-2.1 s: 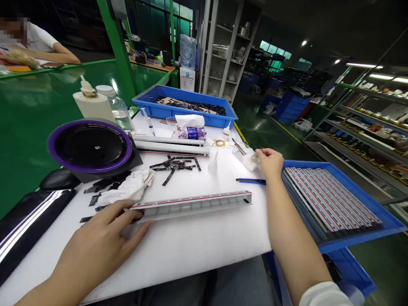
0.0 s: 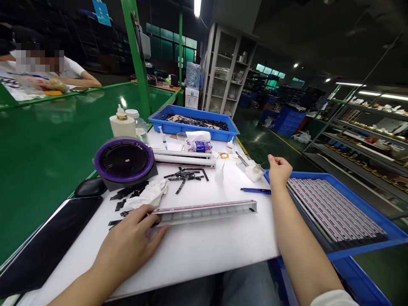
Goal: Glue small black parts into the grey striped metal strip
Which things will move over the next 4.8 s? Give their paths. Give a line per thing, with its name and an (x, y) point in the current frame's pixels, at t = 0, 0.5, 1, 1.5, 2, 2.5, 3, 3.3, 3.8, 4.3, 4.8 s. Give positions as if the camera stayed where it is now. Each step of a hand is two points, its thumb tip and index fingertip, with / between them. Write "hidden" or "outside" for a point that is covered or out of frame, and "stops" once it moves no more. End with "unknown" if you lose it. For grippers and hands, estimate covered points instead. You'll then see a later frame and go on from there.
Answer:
grey metal strip with red stripe: (203, 212) (204, 211) (206, 213) (206, 210) (205, 207) (207, 207) (212, 215) stops
left hand: (166, 225)/(159, 222) (166, 224)/(159, 222) (166, 225)/(158, 223) (166, 224)/(157, 224) (166, 223)/(156, 225) (162, 224)/(153, 227) (164, 228)/(155, 228) stops
right hand: (270, 156)/(270, 160) (284, 161)/(274, 164) (275, 165)/(271, 166) (271, 168)/(269, 167) (271, 167)/(268, 166) (271, 168)/(269, 167) (245, 218)/(245, 203) stops

